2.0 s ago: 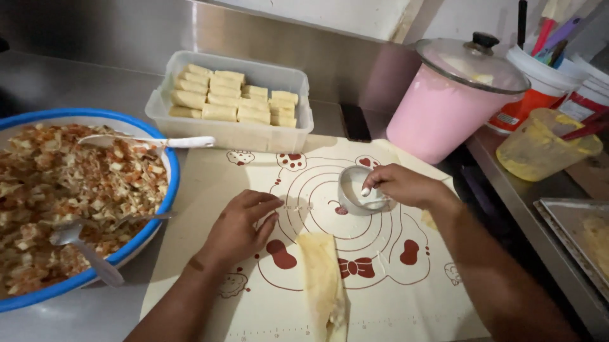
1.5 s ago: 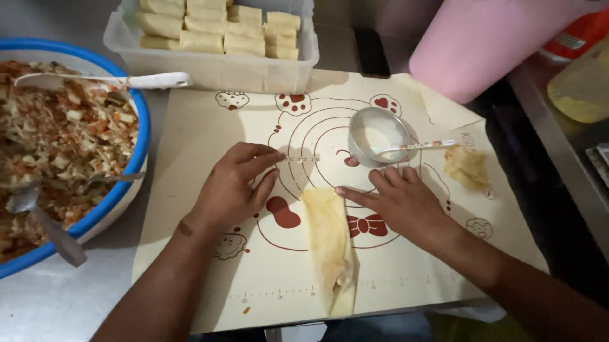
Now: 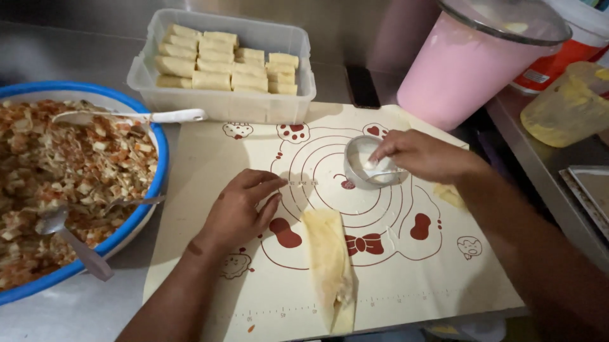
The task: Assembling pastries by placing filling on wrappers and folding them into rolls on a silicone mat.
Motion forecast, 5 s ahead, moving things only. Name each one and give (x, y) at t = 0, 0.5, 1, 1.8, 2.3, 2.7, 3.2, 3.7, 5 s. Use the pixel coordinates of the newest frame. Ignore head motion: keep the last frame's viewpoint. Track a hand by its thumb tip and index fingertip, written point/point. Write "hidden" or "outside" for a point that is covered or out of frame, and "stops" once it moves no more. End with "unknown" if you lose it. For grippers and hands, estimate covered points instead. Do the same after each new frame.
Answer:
left hand: (278, 195)/(284, 182) (279, 195)/(285, 183) (278, 193)/(285, 181) (275, 188)/(283, 173) (274, 189)/(282, 174) (275, 190)/(283, 176) (278, 190)/(284, 176) (277, 189)/(285, 175) (300, 330)/(310, 311)
right hand: (392, 161)/(372, 163) (368, 214)/(332, 207) (365, 213)/(322, 211) (341, 201)/(299, 205) (369, 165)/(347, 151) (383, 169)/(363, 164) (391, 195)/(355, 191) (346, 217)/(313, 209) (386, 282)/(377, 264)

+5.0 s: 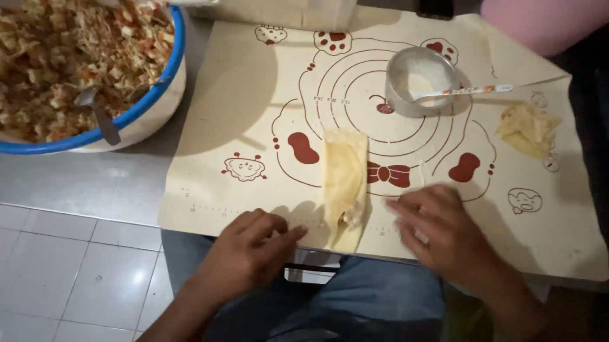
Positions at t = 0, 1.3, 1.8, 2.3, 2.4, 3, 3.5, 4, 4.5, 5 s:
filled yellow pastry roll: (345, 190) (342, 177) (342, 176) (342, 171) (344, 167) (344, 164) (344, 163) stops
left hand: (293, 242)/(304, 227) (333, 203)/(333, 201) (335, 194)/(332, 191) (335, 196)/(335, 188) (335, 207)/(341, 195) (337, 201)/(344, 190) (340, 198)/(345, 173) (334, 192)/(344, 167) (332, 181)/(330, 159) (329, 175)/(328, 155)
right hand: (398, 220)/(390, 197) (367, 206)/(365, 205) (362, 230)/(354, 228) (350, 215)/(341, 206) (353, 214)/(345, 204) (360, 200)/(352, 190) (358, 197)/(354, 178) (358, 193)/(356, 174) (363, 189)/(364, 166) (369, 179)/(366, 161)

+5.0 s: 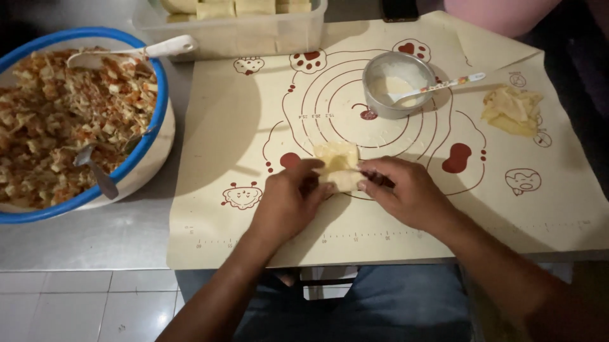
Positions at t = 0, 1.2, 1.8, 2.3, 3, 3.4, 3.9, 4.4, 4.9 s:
filled yellow pastry roll: (339, 169) (340, 160) (343, 153) (336, 146) (333, 141) (333, 138) (329, 136) (326, 134) (325, 127)
left hand: (325, 188)/(321, 168) (331, 174)/(328, 152) (327, 160)/(333, 149) (323, 164)/(328, 131) (320, 155)/(325, 133) (296, 148)/(308, 116) (267, 121)/(269, 91) stops
right hand: (365, 184)/(359, 168) (348, 178)/(339, 148) (348, 170)/(339, 145) (348, 161)/(337, 134) (346, 153)/(336, 131) (347, 157)/(335, 122) (335, 149)/(323, 125) (334, 155)/(320, 124) (330, 143)/(323, 120)

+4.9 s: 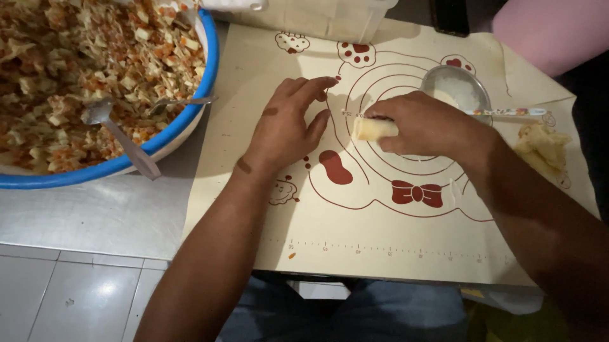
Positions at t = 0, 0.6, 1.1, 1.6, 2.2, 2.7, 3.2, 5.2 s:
filled yellow pastry roll: (375, 129) (385, 49) outside outside outside outside hidden hidden
left hand: (321, 112)/(333, 83) (315, 97)/(318, 73) (322, 96)/(326, 69) (324, 97)/(329, 71) (323, 95)/(328, 67) (322, 96)/(329, 67) (323, 97)/(332, 72) unknown
right hand: (379, 148)/(372, 121) (387, 74)/(364, 70) outside outside outside outside outside outside

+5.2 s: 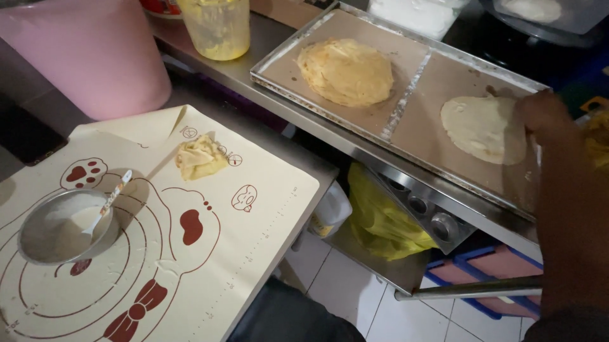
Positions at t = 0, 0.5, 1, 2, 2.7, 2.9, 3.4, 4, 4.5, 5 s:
thin round pastry wrapper: (483, 129) (483, 123) (495, 116) outside outside outside outside outside outside outside
right hand: (525, 102)/(526, 112) (501, 98)/(508, 98) (518, 73)/(513, 75) outside outside outside (123, 341)/(101, 341) outside outside outside

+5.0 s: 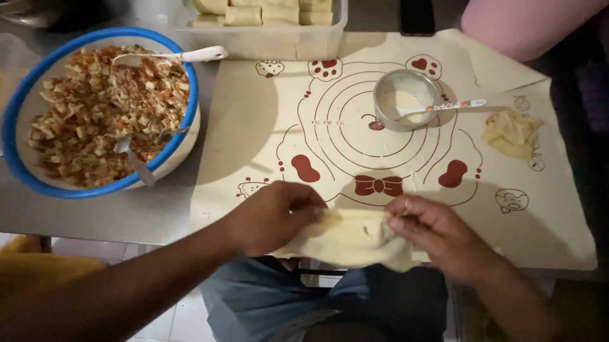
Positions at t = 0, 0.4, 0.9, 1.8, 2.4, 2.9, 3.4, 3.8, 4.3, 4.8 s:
thin round pastry wrapper: (350, 237) (363, 141) (344, 197) (347, 198) (344, 191) (346, 193) (345, 191) (343, 190) (344, 189) (344, 197)
left hand: (319, 213)/(323, 219) (323, 114)/(332, 119) (312, 265)/(317, 239) (313, 241)/(316, 241) (315, 214)/(317, 212) (313, 219)/(317, 215) (330, 220)/(330, 222) (331, 220)/(332, 219) (328, 220)/(331, 218) (323, 242)/(330, 236)
right hand: (394, 224)/(386, 234) (413, 151)/(395, 114) (399, 265)/(389, 242) (369, 254)/(372, 249) (371, 225)/(367, 224) (376, 227)/(374, 228) (365, 226)/(360, 223) (353, 221)/(351, 219) (357, 224)/(352, 223) (352, 250)/(349, 244)

